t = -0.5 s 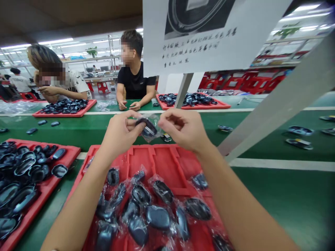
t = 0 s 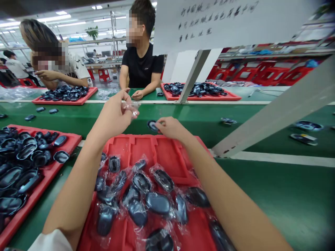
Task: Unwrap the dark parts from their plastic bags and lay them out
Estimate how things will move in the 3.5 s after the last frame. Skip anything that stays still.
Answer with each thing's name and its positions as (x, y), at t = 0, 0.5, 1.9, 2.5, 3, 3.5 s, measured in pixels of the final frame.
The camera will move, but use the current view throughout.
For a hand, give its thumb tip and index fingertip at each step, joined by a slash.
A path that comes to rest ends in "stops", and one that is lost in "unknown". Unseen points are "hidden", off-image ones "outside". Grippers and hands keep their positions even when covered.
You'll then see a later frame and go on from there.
dark blue oval plastic shell: (153, 126) (139, 111) (139, 111) (139, 111) hidden hidden
dark blue oval plastic shell: (114, 164) (136, 148) (153, 128) (170, 114) hidden hidden
dark blue oval plastic shell: (141, 183) (141, 183) (141, 183) (136, 144) (146, 102) (151, 104)
bunch of clear plastic bags: (133, 115) (114, 114) hidden (117, 110) (134, 111) (132, 109)
right hand: (157, 126)/(158, 132) (137, 141)/(138, 144) (156, 124)/(157, 129) (134, 142)/(134, 140) (154, 98)/(164, 117) (151, 105)/(155, 109)

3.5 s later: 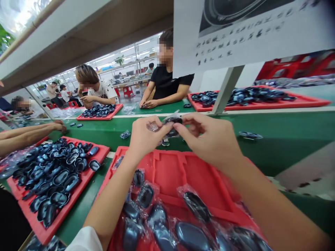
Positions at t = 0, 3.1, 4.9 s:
dark blue oval plastic shell: (173, 125) (132, 137) (132, 137)
dark blue oval plastic shell: (139, 178) (139, 178) (189, 127)
bunch of clear plastic bags: (155, 128) (134, 125) (147, 121)
left hand: (176, 122)/(161, 133) (142, 111)/(134, 125) (152, 121)/(146, 120)
right hand: (174, 125)/(178, 128) (159, 160)/(155, 158) (190, 130)/(184, 131)

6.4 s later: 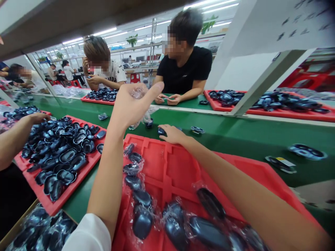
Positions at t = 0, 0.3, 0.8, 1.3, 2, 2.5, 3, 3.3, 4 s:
dark blue oval plastic shell: (162, 131) (165, 126) (165, 123) hidden hidden hidden hidden hidden hidden
dark blue oval plastic shell: (129, 149) (129, 149) (128, 149) (201, 115) (242, 130) (215, 131) (238, 116) (161, 153) (161, 153)
dark blue oval plastic shell: (135, 158) (135, 158) (135, 158) (135, 158) (135, 158) (135, 158) (135, 158) (135, 158) (200, 140)
bunch of clear plastic bags: (142, 105) (137, 102) (141, 104) (158, 116) (196, 124) (188, 127) (196, 128) (179, 116) (170, 118)
left hand: (162, 79)/(145, 103) (153, 79)/(141, 100) (159, 80)/(144, 103) (185, 127)/(172, 120) (221, 127)/(203, 131) (208, 119)/(186, 130) (198, 117)/(188, 130) (182, 111)/(184, 104) (196, 117)/(173, 118)
right hand: (161, 135)/(159, 128) (163, 130)/(162, 123) (126, 144)/(135, 146) (207, 111)/(216, 124) (253, 108)/(262, 136) (215, 120)/(209, 127) (232, 116)/(219, 110) (170, 154)/(164, 152) (207, 135)/(200, 128)

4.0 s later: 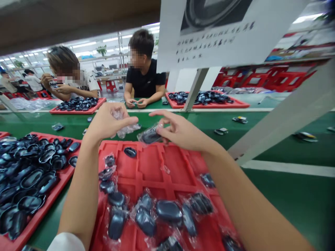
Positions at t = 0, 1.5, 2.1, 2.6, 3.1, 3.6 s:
dark blue oval plastic shell: (151, 135) (164, 119) (158, 146) (154, 160) stops
dark blue oval plastic shell: (109, 161) hidden (110, 162) (150, 127) (152, 115) (153, 120)
bunch of clear plastic bags: (124, 122) (145, 128) (117, 123) (119, 121) (145, 129) (142, 133)
left hand: (140, 119)/(127, 122) (152, 115)/(138, 130) (117, 115)/(118, 121) (142, 120)/(117, 126) (157, 117)/(141, 129) (147, 121)/(133, 132)
right hand: (153, 131)/(150, 126) (166, 113)/(160, 113) (111, 162)/(101, 163) (151, 119)/(158, 130) (161, 115)/(167, 120) (166, 113)/(166, 122)

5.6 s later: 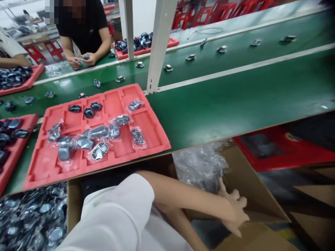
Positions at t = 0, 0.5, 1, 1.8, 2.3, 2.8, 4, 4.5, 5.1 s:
dark blue oval plastic shell: (99, 151) (99, 151) (101, 150) (105, 153) (52, 74) (56, 66) hidden hidden (97, 113)
dark blue oval plastic shell: (53, 137) (53, 137) (53, 137) (53, 137) (53, 137) (53, 137) hidden (32, 45) (51, 56)
crumpled clear plastic bags: hidden hidden (98, 148) (95, 147) (5, 38) (28, 41) outside (25, 63) (22, 61)

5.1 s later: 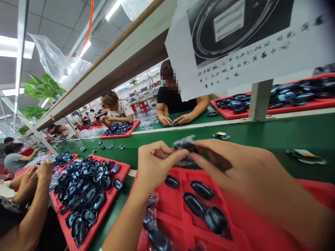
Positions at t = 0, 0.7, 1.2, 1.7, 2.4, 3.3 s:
dark blue oval plastic shell: (151, 201) (151, 201) (158, 177) (182, 146) (190, 149) (189, 219)
crumpled clear plastic bags: (161, 153) (146, 144) (135, 143) (164, 151) (163, 154) (148, 145)
left hand: (193, 150)/(173, 160) (148, 145)/(154, 149) (153, 143)/(149, 146) (184, 148)/(174, 146) (189, 152)/(179, 164) (160, 138)/(157, 146)
right hand: (194, 149)/(193, 148) (168, 217)/(153, 214) (168, 182)/(163, 185) (190, 149)/(204, 163) (198, 146)/(197, 149) (192, 216)/(189, 226)

